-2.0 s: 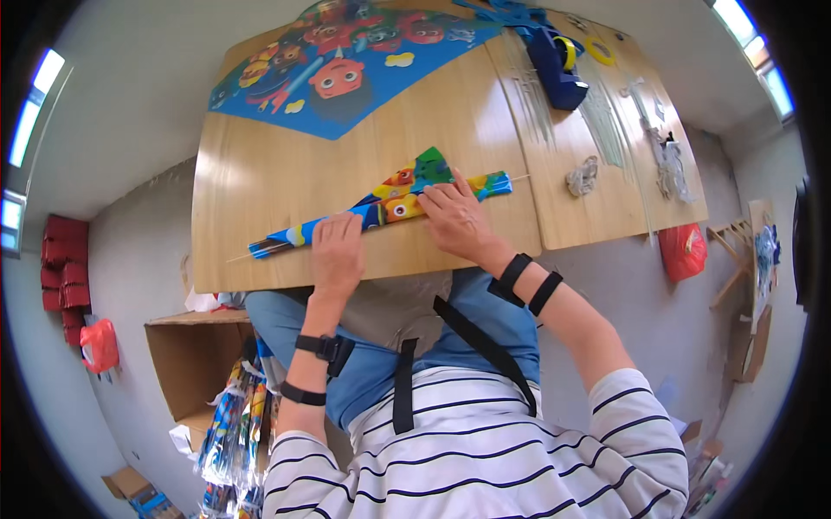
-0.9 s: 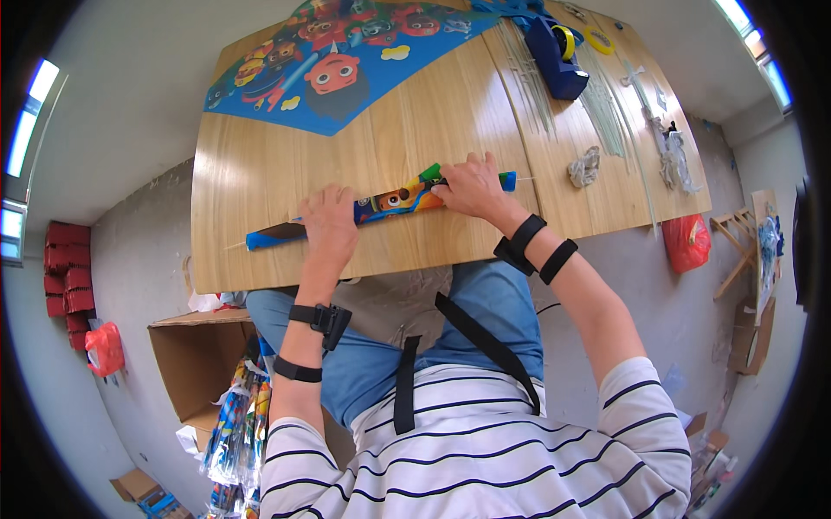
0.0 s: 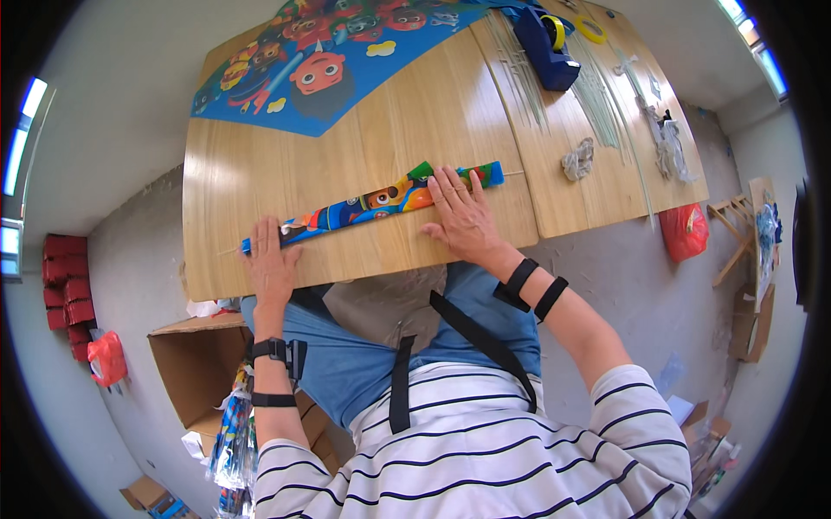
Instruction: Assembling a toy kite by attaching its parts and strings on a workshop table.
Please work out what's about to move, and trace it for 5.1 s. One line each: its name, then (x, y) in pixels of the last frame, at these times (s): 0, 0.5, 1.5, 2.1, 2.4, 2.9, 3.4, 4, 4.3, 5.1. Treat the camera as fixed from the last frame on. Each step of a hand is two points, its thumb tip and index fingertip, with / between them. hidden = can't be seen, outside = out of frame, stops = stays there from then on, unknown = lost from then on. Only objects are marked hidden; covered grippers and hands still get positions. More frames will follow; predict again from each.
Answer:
rolled colorful kite: (373, 205) (369, 206) (367, 208) (363, 193) (367, 181) (333, 178) (523, 126) (398, 145) (368, 166) (378, 189)
crumpled gray rag: (578, 160) (578, 160) (578, 160) (578, 160) (578, 160) (578, 160) (583, 146) (408, 235) (325, 212) (318, 205)
left hand: (305, 250)/(281, 217) (413, 244)/(403, 202) (413, 238)/(404, 203) (400, 218)/(396, 209) (397, 221)/(394, 216) (374, 233)/(367, 218) (397, 244)/(395, 234) (397, 216)/(405, 207) (307, 200)/(314, 199) (277, 368)/(274, 372)
right hand: (424, 228)/(436, 180) (427, 182)/(427, 164) (428, 207)/(426, 196) (427, 196)/(420, 195) (431, 217)/(418, 209) (388, 247)/(390, 244) (554, 172)/(555, 161) (451, 231)/(437, 216) (426, 237)/(418, 230) (432, 243)/(426, 238)

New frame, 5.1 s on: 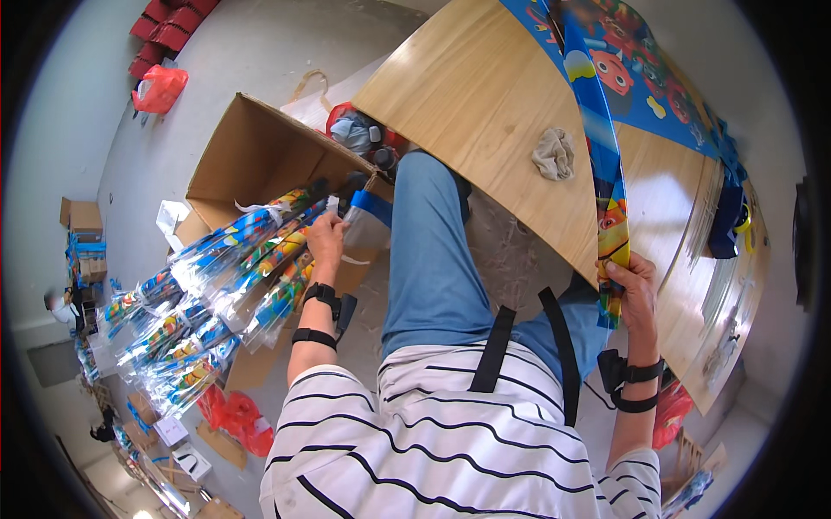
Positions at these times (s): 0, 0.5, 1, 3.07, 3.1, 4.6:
rolled colorful kite: (610, 195) (615, 198) (613, 208) (627, 173) (626, 173) (638, 348)
clear plastic sleeve: hidden hidden hidden (591, 149) (589, 166) (615, 170)
left hand: (344, 224)/(337, 225) (325, 225)/(323, 227) (321, 223)/(319, 223) (602, 133)/(616, 119) (599, 159)/(612, 142) (592, 269)/(603, 258)
right hand: (609, 264)/(604, 256) (611, 269)/(607, 261) (611, 282)/(607, 273) (612, 218)/(610, 219) (610, 217)/(609, 218) (611, 400)/(608, 393)

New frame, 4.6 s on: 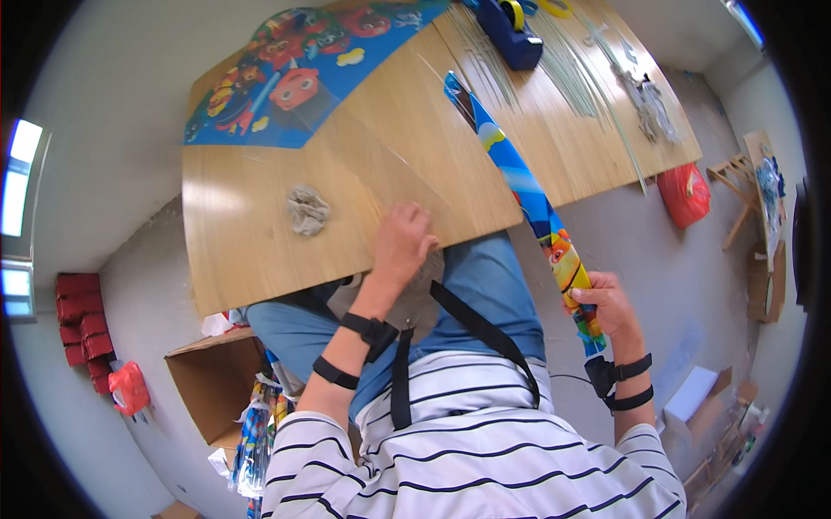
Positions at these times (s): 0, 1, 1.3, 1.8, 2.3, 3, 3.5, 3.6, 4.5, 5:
rolled colorful kite: (548, 230) (533, 155) (573, 139) (616, 99) (390, 186) (395, 172) (544, 225) (557, 256) (583, 304) (585, 308)
clear plastic sleeve: (366, 149) (398, 186) (409, 185) (425, 144) (353, 120) (369, 132) stops
left hand: (431, 234)/(427, 218) (369, 189)/(378, 173) (351, 179)/(358, 167) (311, 117)/(313, 116) (261, 83)/(266, 72) (325, 217)/(322, 213) (390, 203)/(378, 191) (418, 203)/(408, 195) (414, 194)/(411, 188) (413, 196)/(414, 183)
right hand: (574, 292)/(567, 289) (564, 228)/(552, 223) (593, 217)/(580, 209) (616, 200)/(599, 178) (452, 214)/(441, 204) (452, 215)/(436, 198) (582, 280)/(576, 280) (596, 307)/(591, 306) (625, 349)/(622, 346) (628, 351)/(627, 347)

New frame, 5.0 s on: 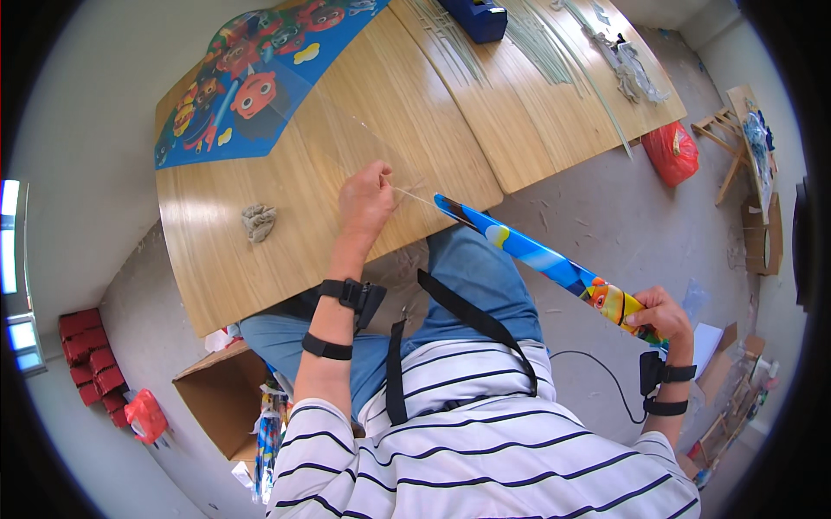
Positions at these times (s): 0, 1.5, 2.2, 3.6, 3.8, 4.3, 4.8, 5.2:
rolled colorful kite: (579, 282) (554, 290) (516, 257) (277, 223) (262, 242) (197, 227) (176, 181) (185, 184)
clear plastic sleeve: (328, 130) (348, 131) (374, 165) (311, 153) (308, 154) (301, 140) (265, 121) (264, 129)
left hand: (386, 187)/(385, 174) (400, 182)/(401, 172) (449, 207)/(453, 199) (384, 188)/(379, 181) (379, 188)/(374, 181) (384, 191)/(382, 182) (322, 212)/(308, 207) (331, 208)/(318, 178)
right hand: (628, 323)/(626, 319) (607, 333)/(600, 329) (565, 300)/(559, 299) (537, 293)/(527, 294) (535, 293)/(526, 293) (464, 251)/(459, 229) (355, 218)/(358, 222) (376, 248)/(381, 250)

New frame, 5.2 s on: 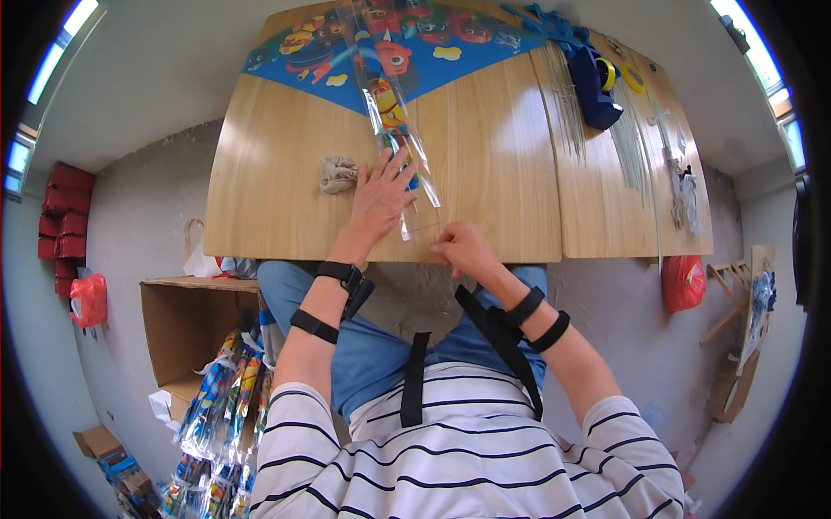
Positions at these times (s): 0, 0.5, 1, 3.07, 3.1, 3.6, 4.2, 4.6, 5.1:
rolled colorful kite: (380, 88) (395, 113) stops
clear plastic sleeve: (382, 93) (383, 96) (384, 97) (390, 116) stops
left hand: (411, 197)/(414, 165) (405, 201)/(414, 171) (412, 203)/(416, 170) (399, 249)/(398, 246) (398, 248)/(398, 245) (392, 247)/(387, 230) (407, 295)/(414, 246) (409, 301)/(410, 246) (406, 290)/(407, 243)
right hand: (434, 253)/(437, 256) (409, 230)/(405, 222) (430, 248)/(426, 238) (448, 252)/(436, 235) (446, 249)/(434, 232) (431, 237)/(436, 236) stops

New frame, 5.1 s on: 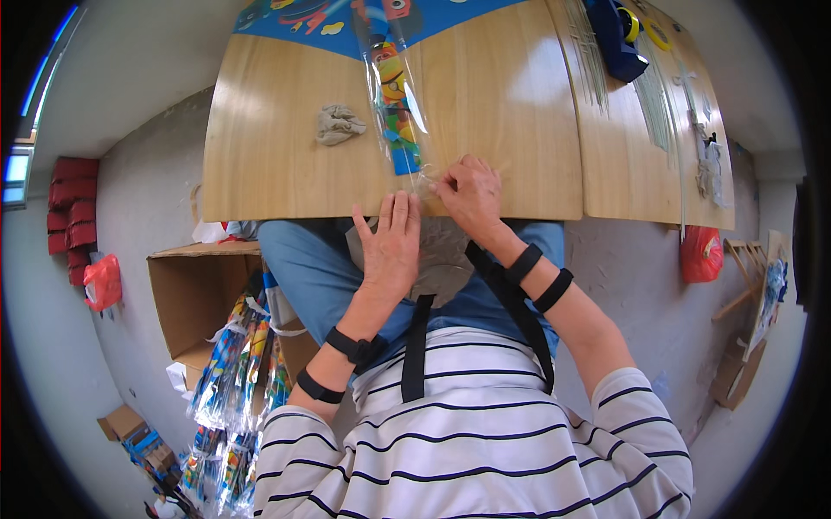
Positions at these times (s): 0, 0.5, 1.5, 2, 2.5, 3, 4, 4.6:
left hand: (413, 247)/(412, 197) (414, 242)/(418, 193) (393, 227)/(392, 220) (399, 240)/(394, 222) (401, 242)/(397, 227) (393, 237)/(389, 222) (366, 218)/(364, 206) (346, 217)/(343, 203)
right hand: (436, 188)/(448, 188) (444, 174)/(450, 176) (449, 261)/(451, 257) (425, 234)/(421, 222) (424, 239)/(423, 235) (423, 238)/(422, 224) (424, 246)/(425, 232) (449, 260)/(447, 256)

